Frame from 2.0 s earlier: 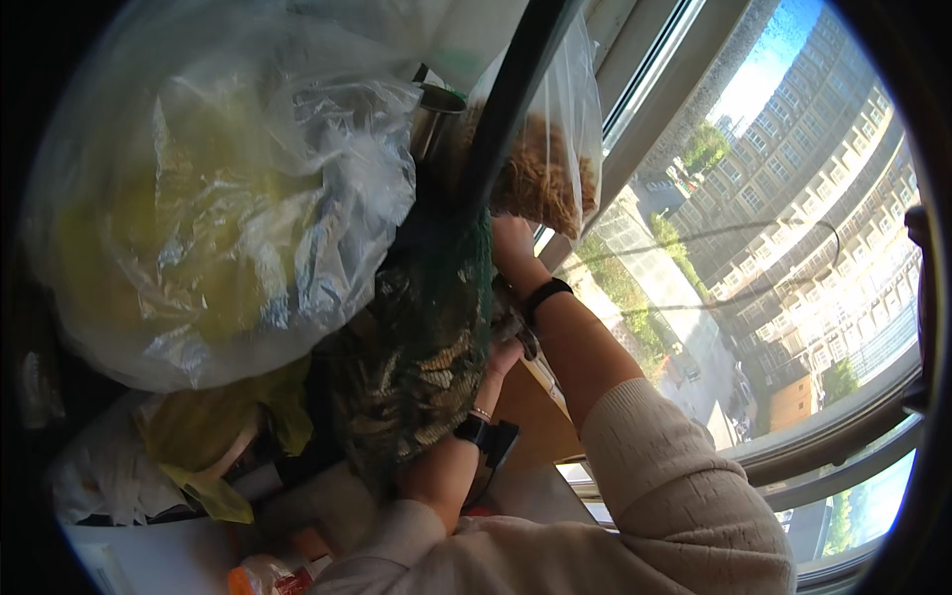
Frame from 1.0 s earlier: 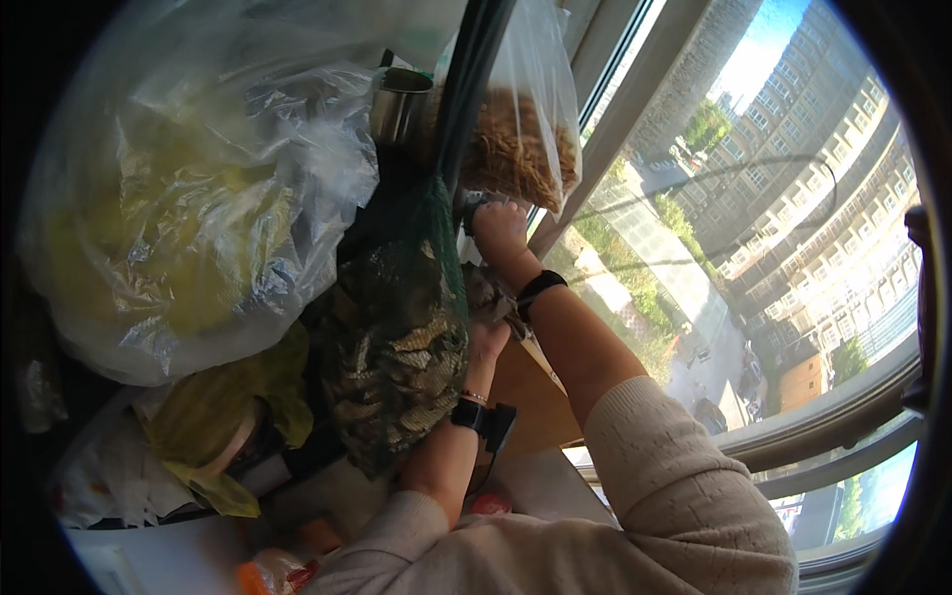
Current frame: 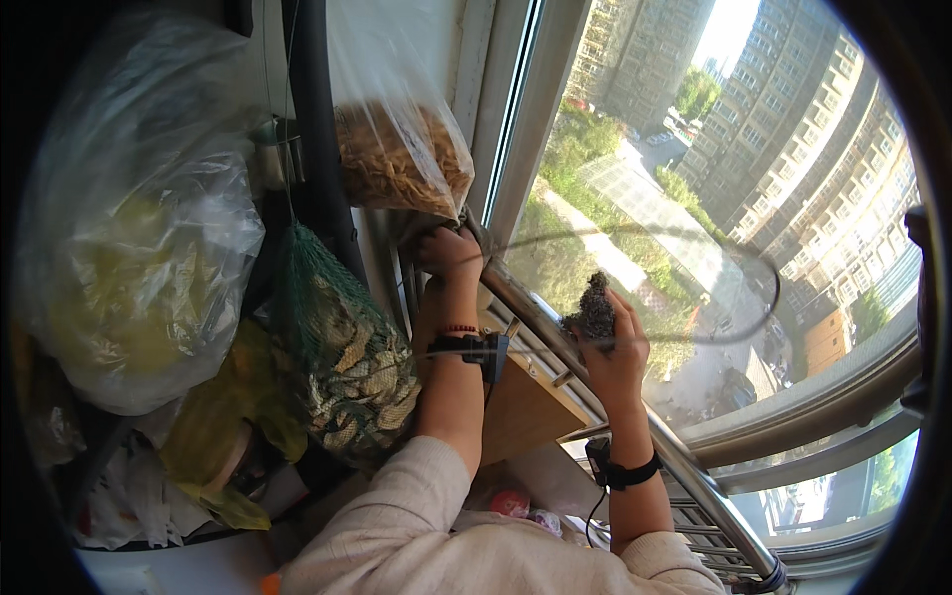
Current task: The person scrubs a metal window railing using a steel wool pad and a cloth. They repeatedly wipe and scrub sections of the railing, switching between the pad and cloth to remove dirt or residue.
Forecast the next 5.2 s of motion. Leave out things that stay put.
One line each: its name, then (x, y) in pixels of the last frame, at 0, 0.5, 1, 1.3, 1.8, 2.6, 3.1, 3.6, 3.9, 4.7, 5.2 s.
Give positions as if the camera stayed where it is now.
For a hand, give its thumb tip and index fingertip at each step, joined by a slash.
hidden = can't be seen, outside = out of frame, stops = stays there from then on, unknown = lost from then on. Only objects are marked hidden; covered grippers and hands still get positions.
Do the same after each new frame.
steel wool pad: (592, 314) (641, 346) (668, 368) (686, 370) (637, 339) (716, 431) (672, 383) (594, 280) (600, 271) (651, 339) (588, 325)
brown-gray cloth: (436, 234) (468, 207) (483, 239) (492, 244) (536, 276) (490, 239) (468, 245) (473, 272) (525, 286) (586, 339) (655, 375)
left hand: (463, 231)/(445, 241) (478, 218)/(453, 204) (501, 249)/(483, 233) (507, 255)/(486, 238) (556, 287)/(513, 267) (489, 239)/(464, 236) (460, 250)/(431, 249) (461, 264)/(458, 252) (496, 274)/(513, 257) (605, 333)/(608, 305) (552, 322)/(590, 316)
right hand: (580, 336)/(603, 289) (621, 354)/(654, 319) (647, 376)/(685, 340) (665, 376)/(702, 341) (618, 350)/(634, 326) (698, 437)/(720, 415) (649, 396)/(676, 359) (584, 276)/(585, 264) (611, 256)/(598, 251) (636, 366)/(655, 289) (698, 352)/(674, 326)

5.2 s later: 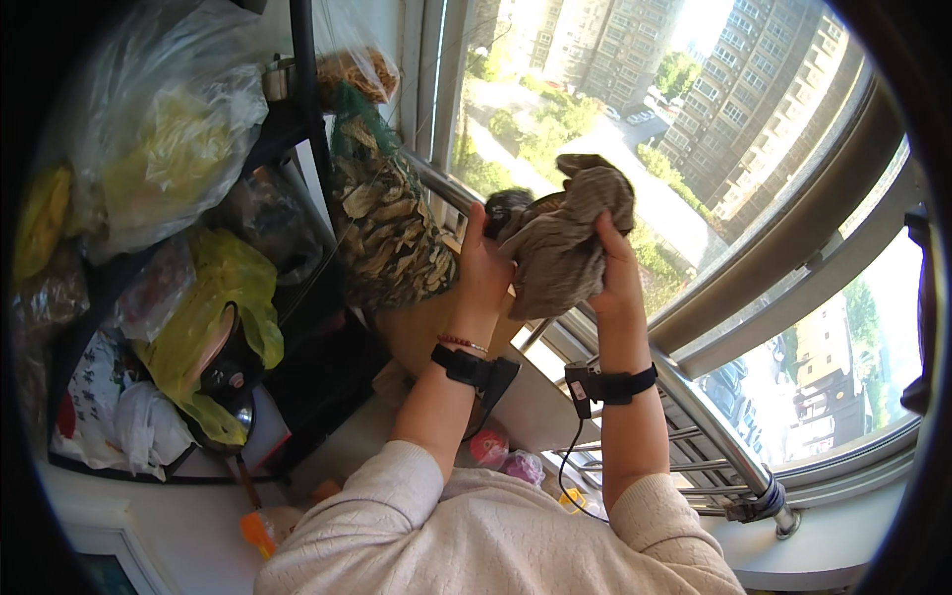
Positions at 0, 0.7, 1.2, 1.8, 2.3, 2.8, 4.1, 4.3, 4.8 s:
steel wool pad: (507, 210) (303, 366) (270, 367) (272, 363) (282, 358) (289, 355) (273, 356) stops
brown-gray cloth: (567, 238) (428, 133) (459, 182) stops
left hand: (474, 207)/(510, 204) (257, 351)/(271, 336) (238, 339)/(249, 336) (234, 350)/(264, 322) (244, 349)/(264, 323) (257, 345)/(271, 324) (236, 350)/(246, 320) (231, 355)/(243, 324) (231, 349)/(244, 315)
right hand: (600, 212)/(577, 196) (438, 146)/(432, 130) (396, 162)/(397, 160) (384, 160)/(385, 164) (383, 168)/(386, 172) (383, 171)/(390, 176) (374, 157)/(373, 160) (385, 150)/(384, 150) (387, 147)/(388, 144)

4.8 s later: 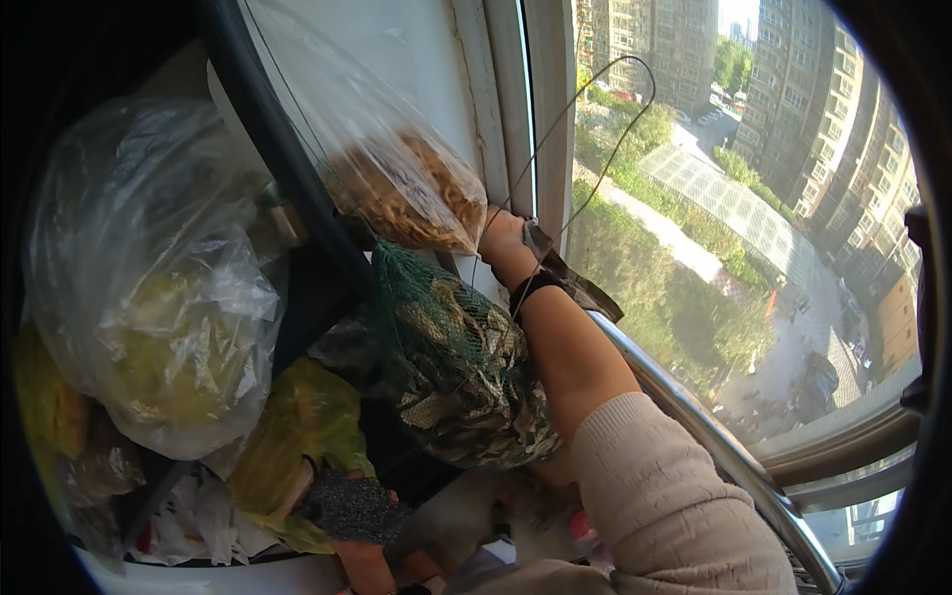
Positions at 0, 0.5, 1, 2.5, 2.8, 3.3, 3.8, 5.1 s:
steel wool pad: (357, 509) (357, 503) (354, 508) (346, 525) (360, 514) (382, 527) (445, 534) (709, 508)
brown-gray cloth: (558, 268) (558, 268) (559, 265) (559, 263) (565, 274) (595, 306) (703, 400) (792, 556)
left hand: (314, 500)/(324, 465) (317, 494)/(329, 470) (316, 501)/(328, 478) (310, 522)/(323, 500) (322, 510)/(336, 491) (342, 519)/(354, 502) (406, 516)/(419, 506) (688, 489)/(721, 480)
right hand: (474, 231)/(474, 224) (476, 260)/(475, 250) (478, 241)/(481, 241) (484, 239)/(488, 239) (492, 279)/(487, 262) (530, 305)/(528, 301) (635, 367)/(631, 358) (771, 496)/(789, 480)

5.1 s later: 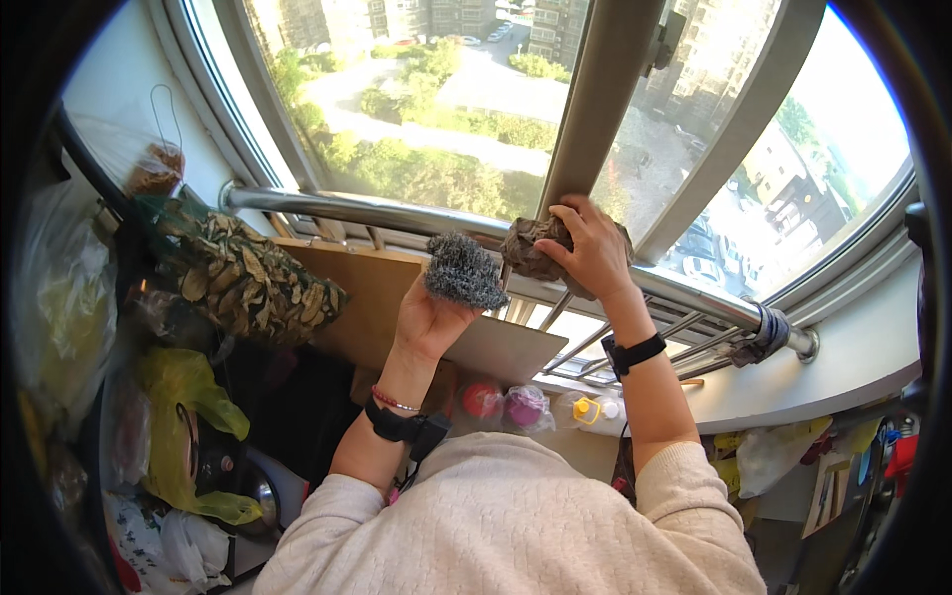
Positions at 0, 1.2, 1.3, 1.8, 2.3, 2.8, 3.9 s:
steel wool pad: (464, 272) (532, 244) (536, 246) (536, 251) (514, 256) (414, 264) (546, 276)
brown-gray cloth: (558, 250) (562, 242) (562, 242) (562, 242) (562, 242) (460, 211) (659, 271)
sliding window sash: (498, 97) (503, 71) (504, 68) (444, 68) (436, 85) stops
left hand: (426, 263)/(452, 242) (502, 231)/(504, 226) (508, 235)/(504, 233) (512, 242)/(503, 244) (476, 253)/(500, 236) (390, 252)/(414, 230) (518, 253)/(546, 239)
right hand: (542, 241)/(555, 222) (701, 188)/(704, 182) (694, 186)/(701, 182) (656, 162)/(653, 177) (590, 244)/(616, 197) (466, 241)/(459, 219) (664, 292)/(663, 259)

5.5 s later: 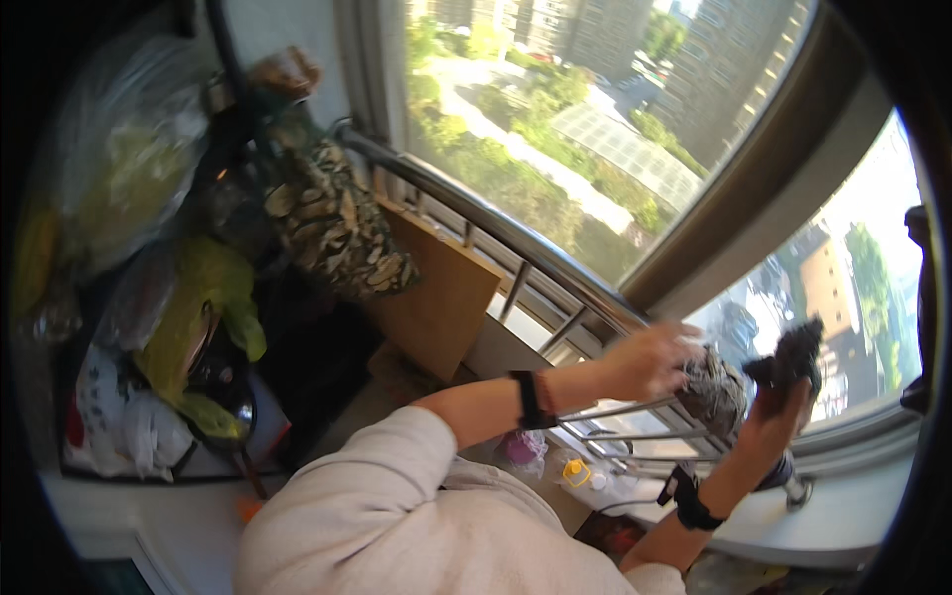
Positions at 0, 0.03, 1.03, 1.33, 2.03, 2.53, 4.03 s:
steel wool pad: (788, 361) (784, 355) (770, 572) (808, 544) (425, 127) (362, 131) (352, 135)
purple-gray patterned cloth: (776, 470) (776, 470) (779, 472) (800, 418) (417, 204) (407, 254) (361, 271)
left hand: (681, 386)/(698, 355) (662, 374)/(677, 348) (774, 468)/(780, 455) (802, 386)/(799, 387) (396, 207)/(403, 191) (415, 271)/(397, 260) (345, 273)/(344, 262)
right hand: (815, 398)/(814, 368) (811, 395)/(812, 369) outside/(780, 576) (818, 541)/(816, 526) (423, 151)/(443, 121) (377, 136)/(369, 121) (366, 149)/(358, 151)

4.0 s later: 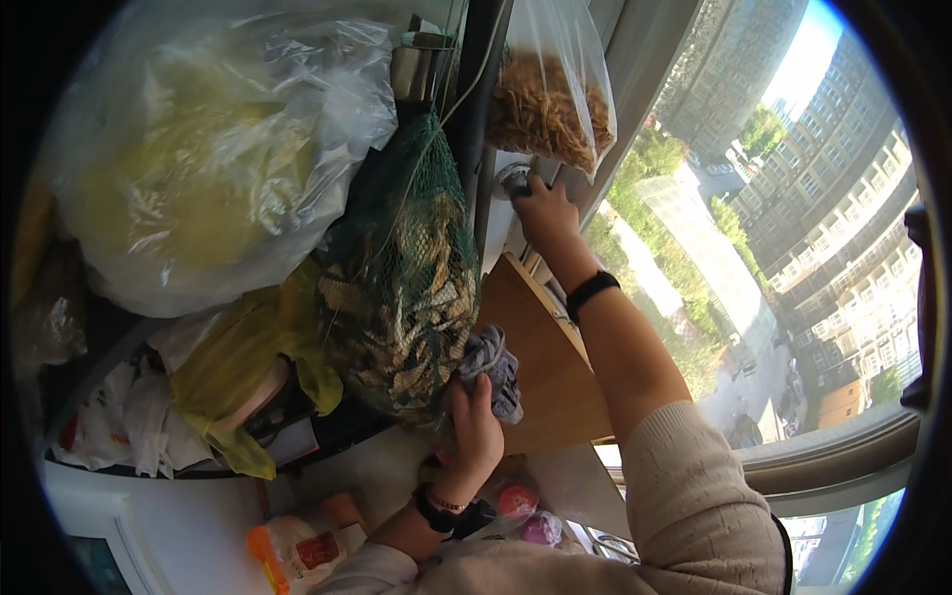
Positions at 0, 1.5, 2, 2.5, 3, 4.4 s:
steel wool pad: (518, 186) (579, 246) (567, 235) (576, 242) (638, 331) (567, 225)
right hand: (530, 212)/(518, 209) (586, 265)/(571, 247) (576, 253)/(563, 236) (586, 265)/(570, 246) (648, 352)/(630, 330) (576, 248)/(560, 229)

